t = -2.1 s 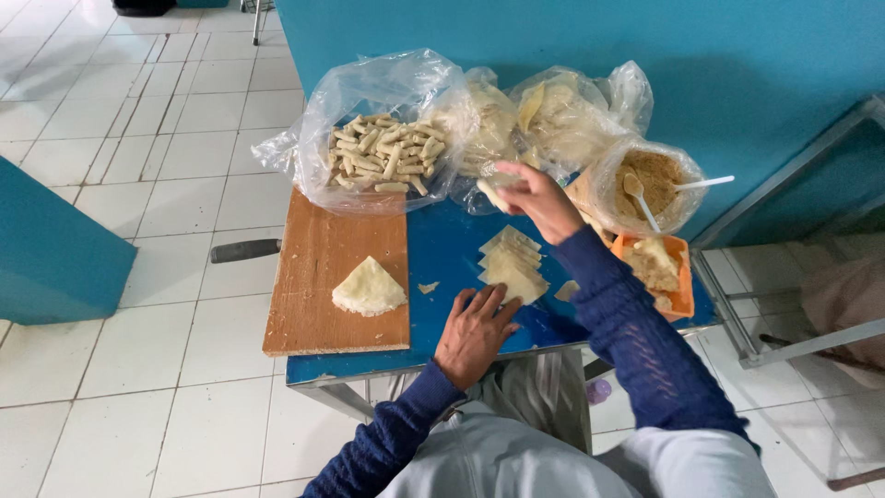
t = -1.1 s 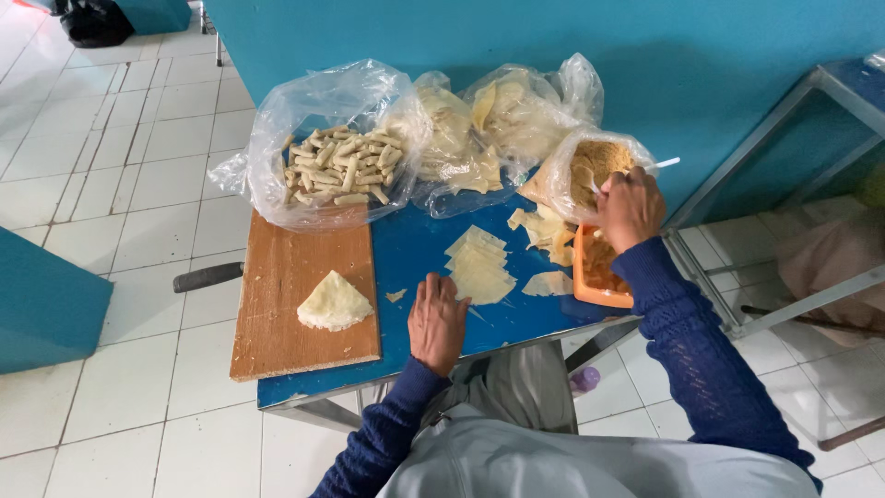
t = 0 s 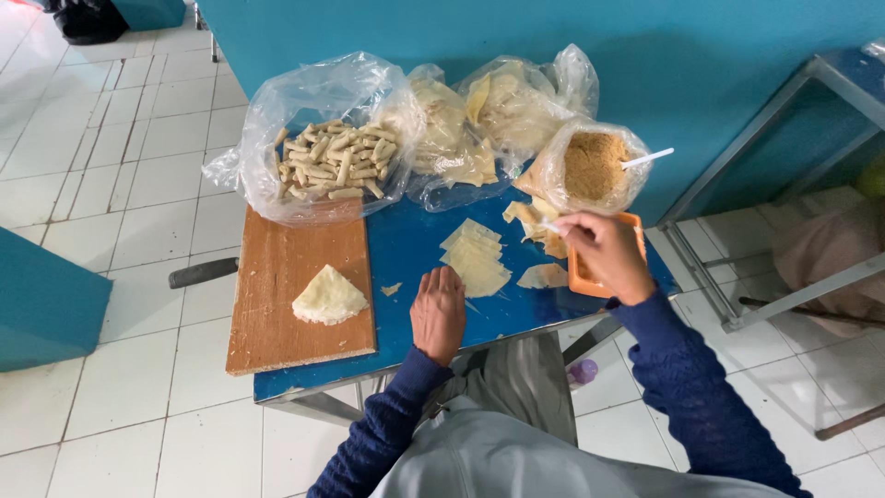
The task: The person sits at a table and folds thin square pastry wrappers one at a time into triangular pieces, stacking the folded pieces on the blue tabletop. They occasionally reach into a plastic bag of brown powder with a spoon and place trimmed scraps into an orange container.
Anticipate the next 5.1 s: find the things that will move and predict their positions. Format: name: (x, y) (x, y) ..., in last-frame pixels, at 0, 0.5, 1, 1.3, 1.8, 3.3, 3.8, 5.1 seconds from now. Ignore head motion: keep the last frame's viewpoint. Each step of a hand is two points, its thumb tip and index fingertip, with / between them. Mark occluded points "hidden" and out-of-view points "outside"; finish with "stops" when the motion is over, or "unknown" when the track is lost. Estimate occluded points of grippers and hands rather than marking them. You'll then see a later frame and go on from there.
white plastic spoon: (549, 225) (494, 276) (498, 274) (498, 274) (519, 250) (589, 183) stops
right hand: (564, 230)/(560, 221) (511, 278)/(510, 274) (524, 273)/(516, 267) (525, 273)/(516, 268) (541, 250)/(539, 247) (492, 293)/(495, 274) (510, 283)/(506, 273) (489, 278)/(492, 273)

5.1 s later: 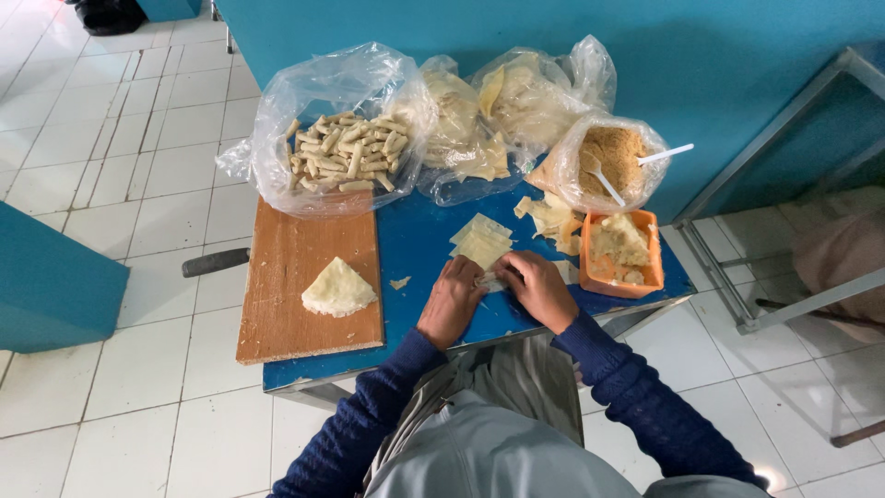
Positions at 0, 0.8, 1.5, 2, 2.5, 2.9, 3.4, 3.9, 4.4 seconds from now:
thin pastry wrapper: (488, 273) (484, 262) (483, 260) (483, 249) (477, 241) (454, 187) hidden hidden hidden
torn pastry wrapper patch: (566, 271) (566, 271) (566, 271) (566, 271) (566, 271) (566, 271) (566, 271) (536, 277) (529, 277)
left hand: (484, 290)/(480, 276) (483, 276)/(478, 269) (477, 270)/(476, 261) (478, 302)/(480, 274) (484, 304)/(484, 275) (486, 304)/(488, 275) (479, 309)/(487, 288) (448, 298)/(449, 285) (463, 302)/(465, 289)
right hand: (498, 273)/(501, 269) (489, 277)/(490, 266) (495, 271)/(489, 262) (501, 264)/(478, 238) (483, 253)/(467, 230) (463, 183)/(455, 156) (554, 246)/(545, 238) (548, 270)/(553, 272) (546, 281)/(538, 268)

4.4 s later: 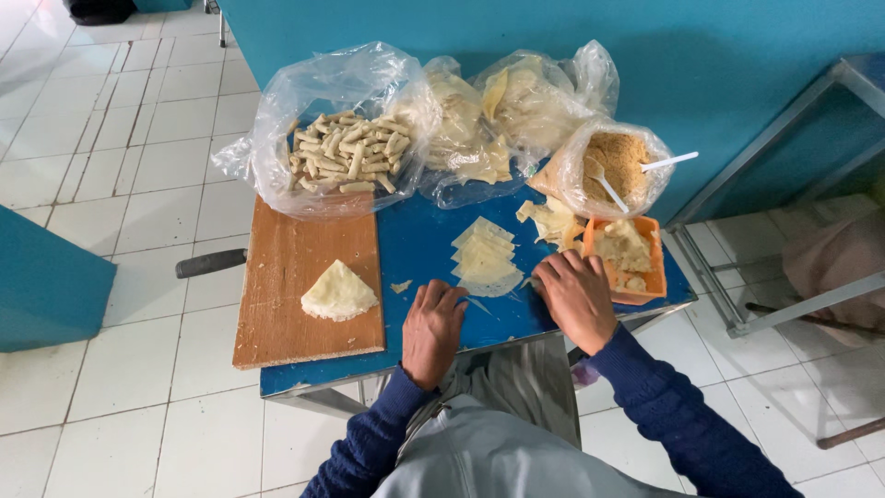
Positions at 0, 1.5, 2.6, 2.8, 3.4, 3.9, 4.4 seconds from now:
torn pastry wrapper patch: (531, 282) (506, 310) (487, 274) (488, 274) hidden hidden hidden
torn pastry wrapper scrap: hidden (456, 288) (405, 292) stops
left hand: (462, 305)/(465, 292) (460, 284)/(453, 279) (470, 304)/(476, 288) (474, 294)/(475, 286) (477, 291)/(470, 266) (471, 293)/(453, 278) (465, 290)/(453, 282)
right hand: (545, 285)/(537, 272) (520, 299)/(515, 299) (491, 279)/(500, 259) (496, 271)/(504, 252) (608, 192)/(619, 191) (628, 192)/(629, 194) (629, 197)/(631, 194)

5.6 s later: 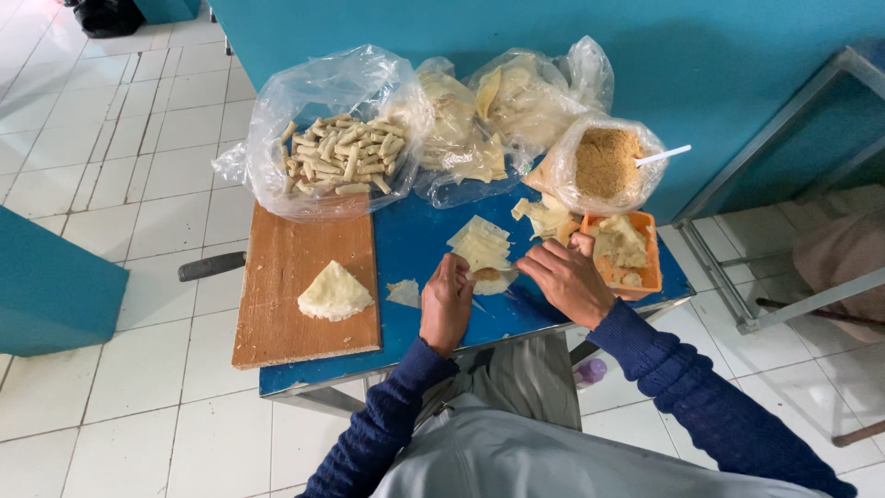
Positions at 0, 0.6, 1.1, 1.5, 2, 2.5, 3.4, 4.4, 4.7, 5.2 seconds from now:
white plastic spoon: (503, 271) (597, 193) (608, 193) stops
thin pastry wrapper: (487, 273) (491, 272) (492, 271) (490, 272) (486, 274) (483, 263) (483, 260) (483, 243) (478, 237) hidden
left hand: (471, 281)/(464, 268) (476, 287)/(473, 265) (481, 295)/(474, 266) (484, 299)/(478, 269) (487, 301)/(481, 272) (473, 270)/(474, 266) (477, 268)/(477, 263) (487, 309)/(483, 279) (490, 307)/(486, 277) (500, 314)/(490, 284)
right hand: (530, 268)/(523, 264) (619, 205)/(618, 208) (524, 273)/(521, 260) (513, 271)/(515, 264) (507, 278)/(502, 270) (496, 266)/(493, 261) (490, 269)/(487, 259) (501, 247)/(468, 217) (482, 242)/(461, 210) (411, 248)/(402, 238)

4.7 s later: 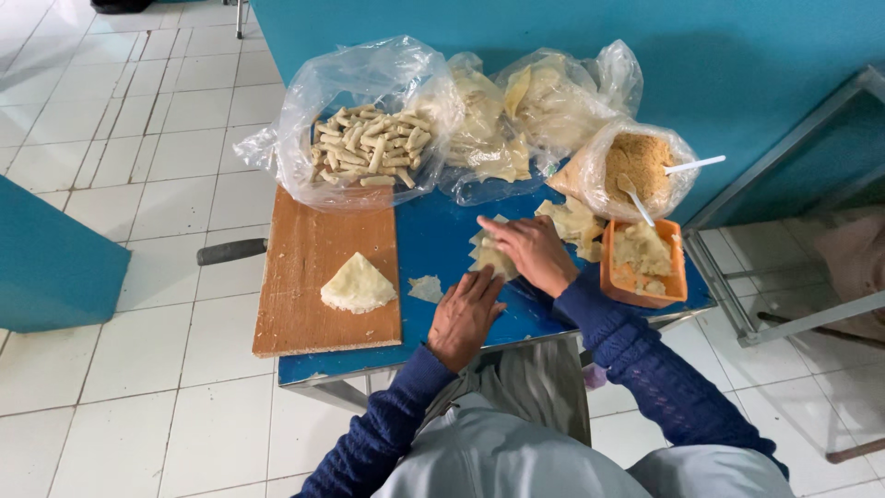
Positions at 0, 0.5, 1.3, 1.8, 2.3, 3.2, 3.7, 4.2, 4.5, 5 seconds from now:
white plastic spoon: (635, 198) (635, 198) (635, 198) (635, 198) (633, 197) (534, 245) (514, 262) (525, 264) (520, 272) (655, 186)
torn pastry wrapper scrap: (425, 289) (425, 289) (495, 261) (494, 258) hidden hidden hidden hidden hidden hidden
left hand: (502, 307)/(500, 276) (513, 314)/(504, 284) (492, 304)/(488, 288) (489, 290)/(486, 272) (468, 271)/(471, 246) (472, 268)/(464, 264) (477, 268)/(467, 257) (480, 273)/(469, 253) (480, 274)/(469, 253) (481, 267)/(478, 250)
right hand: (497, 242)/(479, 209) (428, 244)/(418, 233) (502, 264)/(495, 262) (562, 216)/(559, 208) (645, 217)/(645, 206) (567, 263)/(555, 252) (548, 269)/(540, 262) (564, 276)/(558, 266) (557, 281)/(550, 274) (677, 211)/(680, 202)

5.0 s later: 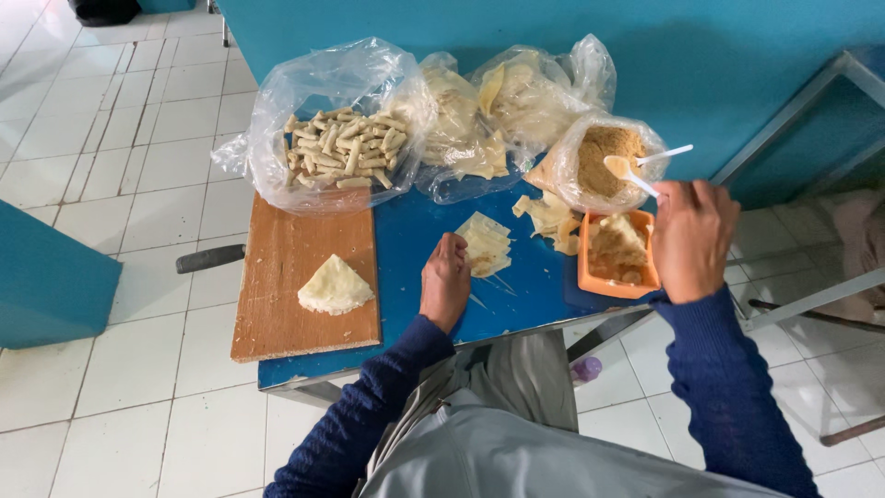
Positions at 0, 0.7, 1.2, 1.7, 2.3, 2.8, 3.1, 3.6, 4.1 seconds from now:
white plastic spoon: (632, 177) (605, 158) stops
thin pastry wrapper: (485, 253) (485, 255) (482, 258) (482, 248) (478, 250) (477, 248) (479, 247) (478, 240) (475, 232)
left hand: (466, 264)/(462, 248) (476, 281)/(475, 255) (481, 284)/(478, 259) (470, 256)/(474, 251) (473, 259)/(473, 254) (470, 255)/(470, 251) (470, 259)/(471, 248) (465, 274)/(467, 252) (474, 288)/(473, 260)
right hand: (655, 201)/(657, 192) (509, 259)/(513, 253) (498, 267)/(495, 260) (491, 252)/(488, 247) (482, 261)/(483, 252) (479, 256)/(480, 247) (485, 252)/(480, 244) (496, 253)/(478, 231) (477, 236)/(457, 204)

